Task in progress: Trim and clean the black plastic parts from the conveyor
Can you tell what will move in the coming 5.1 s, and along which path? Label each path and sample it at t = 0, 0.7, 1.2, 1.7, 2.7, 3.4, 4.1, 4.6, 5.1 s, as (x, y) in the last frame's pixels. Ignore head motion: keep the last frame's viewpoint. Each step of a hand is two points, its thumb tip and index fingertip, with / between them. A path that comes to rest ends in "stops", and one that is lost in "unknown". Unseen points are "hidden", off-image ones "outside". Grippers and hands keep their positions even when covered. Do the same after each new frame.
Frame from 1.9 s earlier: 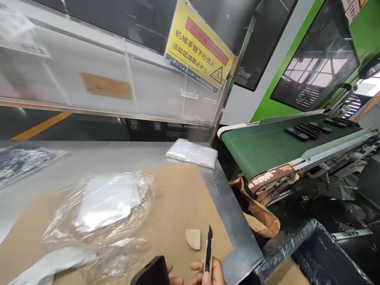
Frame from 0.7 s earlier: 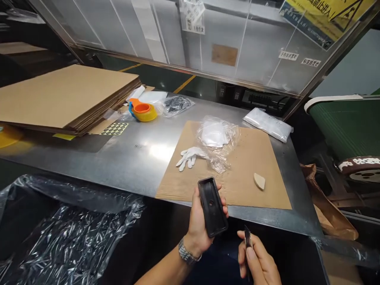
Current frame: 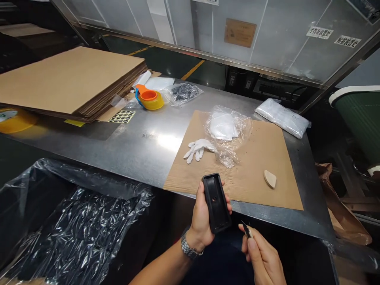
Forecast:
black plastic housing: (216, 203) (212, 206) (212, 206) (212, 206) (215, 207) (215, 206) (215, 203) (217, 209) (226, 221)
cream utility knife: (249, 237) (243, 243) (241, 244) (240, 243) (242, 244) (241, 243) (236, 248) (252, 233) (232, 238)
left hand: (205, 182)/(224, 184) (199, 184)/(221, 184) (197, 186)/(221, 185) (197, 186)/(221, 185) (201, 188)/(224, 186) (205, 183)/(225, 186) (205, 191)/(225, 193) (211, 187)/(229, 192) (223, 199)/(239, 208)
right hand: (250, 238)/(239, 226) (244, 254)/(242, 229) (245, 253)/(241, 231) (244, 251)/(241, 232) (245, 252)/(244, 232) (247, 249)/(244, 254) (235, 240)/(232, 267) (247, 235)/(241, 234) (223, 244)/(229, 241)

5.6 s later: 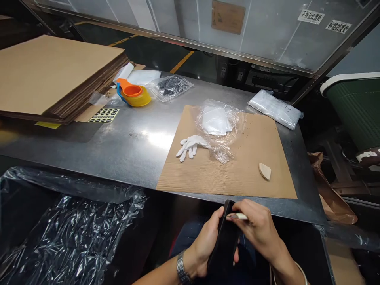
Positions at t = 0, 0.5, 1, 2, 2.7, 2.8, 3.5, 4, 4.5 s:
black plastic housing: (224, 240) (223, 242) (223, 230) (222, 216) (223, 226) (225, 228) (240, 217) (241, 220) (239, 216)
cream utility knife: (241, 216) (243, 206) (258, 193) (255, 177) stops
left hand: (220, 207)/(238, 243) (222, 209)/(241, 235) (220, 200)/(240, 212) (213, 197)/(224, 201) (222, 202)/(237, 212) (228, 206)/(237, 201) (234, 228)/(236, 211) (236, 236)/(241, 230) (234, 230)/(238, 221)
right hand: (230, 215)/(232, 216) (234, 205)/(228, 207) (244, 189)/(240, 191) (226, 207)/(223, 210) (238, 196)/(236, 210) (248, 194)/(235, 204) (253, 189)/(235, 197) (255, 190)/(240, 195) (251, 190)/(240, 200)

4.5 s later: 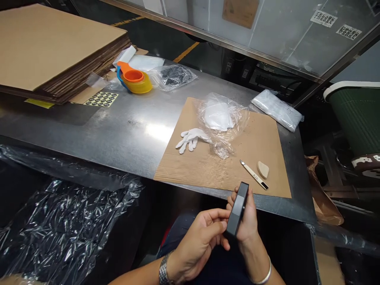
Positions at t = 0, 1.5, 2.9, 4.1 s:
black plastic housing: (237, 210) (242, 220) (241, 225) (241, 226)
left hand: (234, 222)/(237, 214) (235, 238)/(244, 223) (237, 245)/(243, 227) (236, 243)/(241, 228)
right hand: (250, 187)/(238, 195) (253, 201)/(249, 193) (251, 205)/(248, 195) (250, 207)/(248, 196)

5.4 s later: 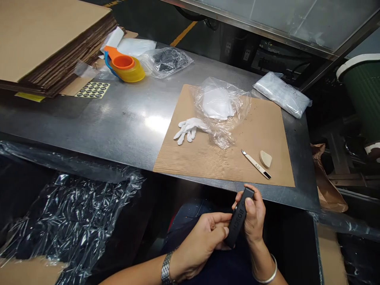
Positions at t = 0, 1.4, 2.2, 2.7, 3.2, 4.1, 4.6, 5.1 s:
black plastic housing: (239, 217) (238, 220) (239, 220) (243, 217) (232, 213) (213, 236) stops
left hand: (236, 230)/(243, 221) (236, 230)/(242, 229) (236, 233)/(245, 228) (238, 238)/(240, 216) (201, 195)/(215, 185) (207, 196)/(218, 202) (205, 197)/(218, 206) (206, 199)/(217, 208)
right hand: (247, 197)/(245, 187) (246, 201)/(245, 189) (246, 198)/(243, 189) (255, 199)/(249, 188) (244, 227)/(246, 212) (221, 237)/(221, 220) (222, 239)/(218, 226) (223, 239)/(216, 231)

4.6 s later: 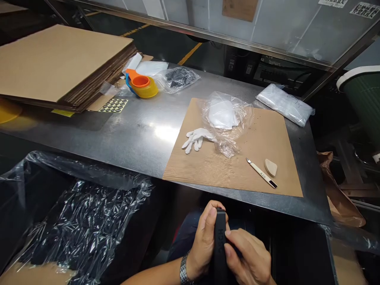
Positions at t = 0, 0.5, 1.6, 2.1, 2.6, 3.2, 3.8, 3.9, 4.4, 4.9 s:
black plastic housing: (220, 245) (220, 246) (225, 249) (225, 248) (219, 219) (241, 219) (239, 221) (237, 221) (234, 220) (233, 221)
left hand: (212, 205)/(224, 214) (214, 207)/(223, 216) (226, 211)/(231, 222) (226, 210)/(231, 222) (199, 194)/(205, 192) (226, 220)/(233, 208) (233, 245)/(235, 211) (235, 246)/(236, 212) (234, 243)/(236, 213) (236, 253)/(233, 213)
right hand: (230, 247)/(226, 233) (231, 247)/(224, 238) (230, 234)/(226, 217) (230, 231)/(226, 217) (226, 238)/(224, 208) (262, 212)/(249, 206) (253, 202)/(244, 196) (250, 200)/(242, 194) (244, 198)/(237, 194) (244, 199)/(239, 195)

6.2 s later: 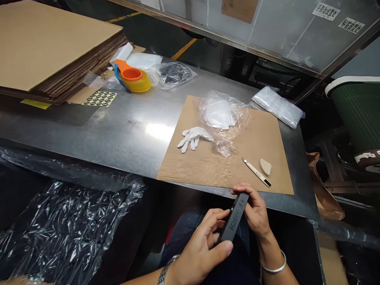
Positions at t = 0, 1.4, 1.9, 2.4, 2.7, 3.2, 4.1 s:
black plastic housing: (233, 221) (229, 223) (221, 219) (221, 203) (228, 169) (228, 166) (227, 159)
small clear plastic bag: hidden hidden hidden hidden hidden (218, 112) (218, 127)
left hand: (230, 244)/(233, 214) (225, 220)/(230, 219) (215, 207)/(228, 213) (219, 197)/(227, 200) (226, 172)/(224, 161) (219, 169)/(220, 162) (215, 134)/(209, 120)
right hand: (241, 198)/(238, 191) (238, 203)/(233, 196) (239, 193)/(234, 178) (234, 178)/(230, 168) (231, 125)/(229, 127) (220, 120)/(222, 121) (226, 122)/(226, 132)

